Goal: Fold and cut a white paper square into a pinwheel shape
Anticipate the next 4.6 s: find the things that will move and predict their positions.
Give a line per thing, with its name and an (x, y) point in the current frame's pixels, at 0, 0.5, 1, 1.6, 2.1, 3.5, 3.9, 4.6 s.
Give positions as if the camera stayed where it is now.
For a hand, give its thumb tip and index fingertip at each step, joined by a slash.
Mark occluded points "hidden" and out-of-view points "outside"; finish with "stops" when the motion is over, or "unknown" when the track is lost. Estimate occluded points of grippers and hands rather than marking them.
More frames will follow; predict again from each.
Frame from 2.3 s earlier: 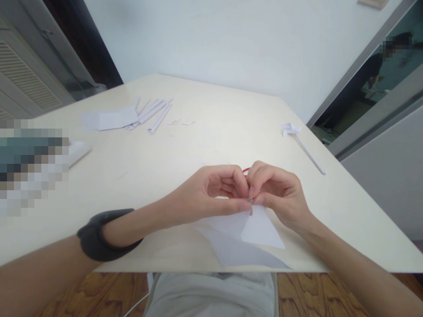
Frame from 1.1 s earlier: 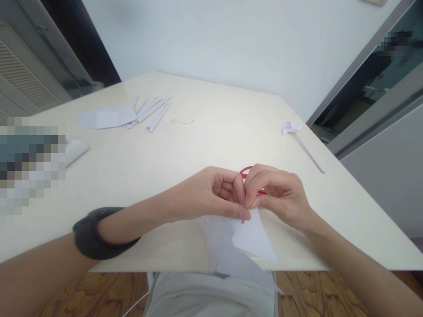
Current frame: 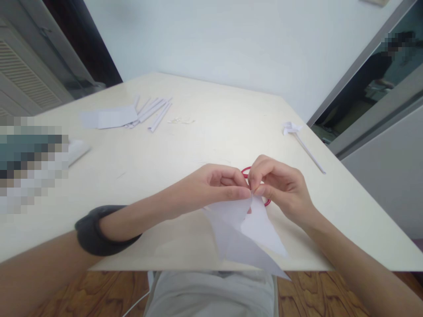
white paper square with diagonal cuts: (240, 229) (235, 227) (237, 209) (230, 175) (227, 206) (234, 220) (234, 220) (235, 211)
left hand: (254, 192)/(250, 202) (251, 194)/(250, 196) (246, 178)/(242, 181) (225, 156)/(223, 158) (231, 156)/(239, 182) (241, 181)/(245, 198) (240, 182)/(245, 197) (239, 175)/(242, 193)
right hand: (254, 189)/(254, 191) (251, 187)/(253, 191) (254, 171)/(249, 172) (256, 165)/(255, 171) (248, 180)/(250, 189) (250, 181)/(241, 182) (249, 184)/(239, 182) (251, 177)/(237, 173)

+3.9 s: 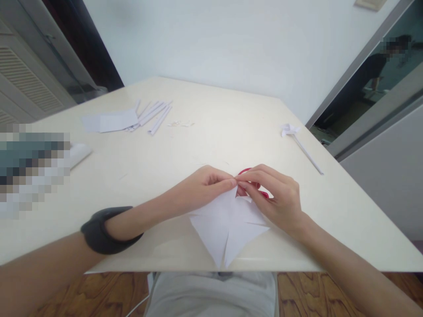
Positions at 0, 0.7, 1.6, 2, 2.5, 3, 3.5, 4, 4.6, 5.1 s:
white paper square with diagonal cuts: (231, 221) (231, 212) (233, 215) (231, 213) (228, 217) (228, 218) (229, 215) (228, 212) (228, 212) (233, 213)
left hand: (236, 184)/(242, 199) (236, 177)/(239, 194) (239, 184)/(234, 203) (241, 187)/(229, 203) (243, 189)/(226, 205) (241, 192)/(219, 201) (240, 187)/(229, 203) (241, 181)/(238, 189) (238, 184)/(239, 189) (240, 179)/(240, 183)
right hand: (246, 186)/(235, 184) (247, 179)/(233, 175) (241, 184)/(243, 188) (243, 183)/(242, 189) (240, 187)/(242, 191) (239, 187)/(245, 195) (242, 181)/(243, 188) (245, 181)/(244, 191) (244, 188)/(247, 197) (245, 182)/(245, 188)

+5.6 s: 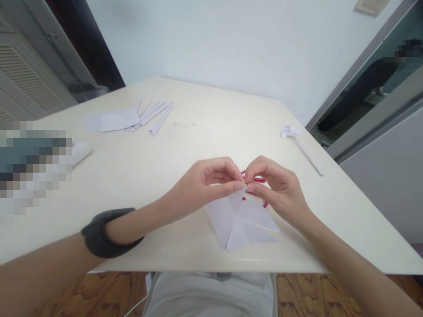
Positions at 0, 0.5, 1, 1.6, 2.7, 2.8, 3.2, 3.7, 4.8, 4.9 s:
white paper square with diagonal cuts: (237, 217) (234, 215) (232, 215) (233, 215) (238, 224) (237, 222) (235, 222) (239, 218) (244, 198) (240, 180)
left hand: (245, 184)/(242, 186) (243, 187)/(241, 189) (240, 189)/(239, 188) (238, 189)/(240, 189) (246, 192)/(247, 178) (246, 193)/(247, 179) (245, 190)/(244, 176) (251, 217)/(254, 208) (241, 194)/(244, 190) (233, 180)/(239, 173)
right hand: (244, 187)/(246, 185) (244, 188)/(246, 187) (243, 189)/(244, 187) (243, 191)/(245, 189) (246, 186)/(249, 190) (247, 185)/(249, 188) (248, 187)/(248, 187) (249, 185)/(253, 190) (266, 158)/(251, 175) (273, 154)/(255, 172)

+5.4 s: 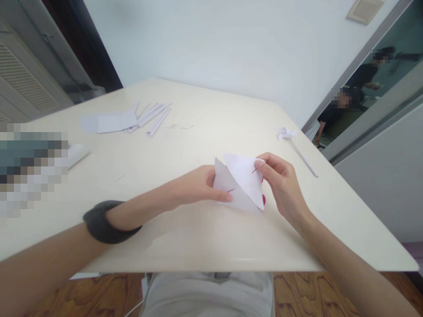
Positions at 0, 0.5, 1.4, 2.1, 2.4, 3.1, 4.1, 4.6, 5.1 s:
white paper square with diagonal cuts: (239, 184) (223, 218) (237, 214) (236, 216) (235, 216) (233, 215) (230, 218) stops
left hand: (232, 198)/(245, 181) (223, 156)/(227, 169) (238, 180)/(236, 191) (239, 182)/(239, 193) (240, 183)/(240, 190) (239, 186)/(237, 194) (237, 189)/(234, 197) (238, 189)/(234, 198) (238, 192)/(232, 200)
right hand: (256, 163)/(255, 171) (239, 186)/(238, 189) (241, 181)/(237, 182) (246, 184)/(237, 186) (248, 187)/(236, 184) (239, 180)/(240, 185) (239, 183)/(239, 189) (236, 186)/(237, 188) (238, 185)/(239, 191)

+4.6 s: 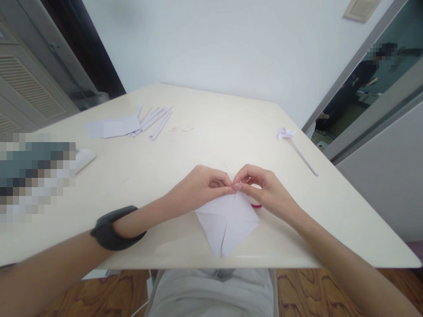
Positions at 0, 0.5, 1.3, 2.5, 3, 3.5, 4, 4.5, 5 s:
white paper square with diagonal cuts: (229, 218) (229, 218) (229, 217) (226, 217) (232, 216) (233, 211) (240, 225) (239, 227) (233, 227)
left hand: (236, 188)/(233, 197) (236, 191)/(231, 199) (236, 187)/(232, 195) (235, 188)/(228, 197) (231, 185)/(232, 189) (231, 182)/(230, 186) (239, 191)/(237, 194) (238, 190)/(238, 194) (236, 187)/(237, 195)
right hand: (234, 186)/(236, 187) (236, 185)/(238, 190) (236, 184)/(237, 187) (236, 185)/(236, 189) (238, 186)/(238, 189) (240, 177)/(238, 187) (239, 192)/(241, 189) (241, 188)/(241, 187) (241, 192)/(243, 191)

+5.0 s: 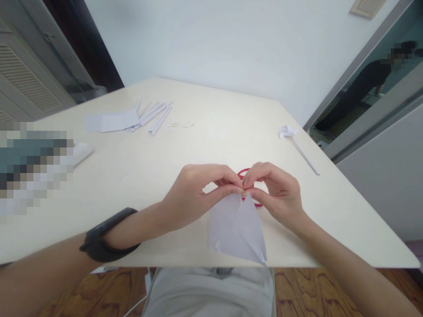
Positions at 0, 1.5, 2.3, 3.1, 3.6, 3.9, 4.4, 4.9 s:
white paper square with diagonal cuts: (237, 226) (233, 218) (232, 218) (234, 217) (237, 214) (240, 220) (241, 217) (240, 215)
left hand: (240, 185)/(242, 194) (247, 190)/(243, 189) (244, 191)/(243, 193) (237, 192)/(241, 198) (236, 195)/(237, 201) (238, 197)/(238, 203) (239, 194)/(243, 201) (244, 193)/(246, 190)

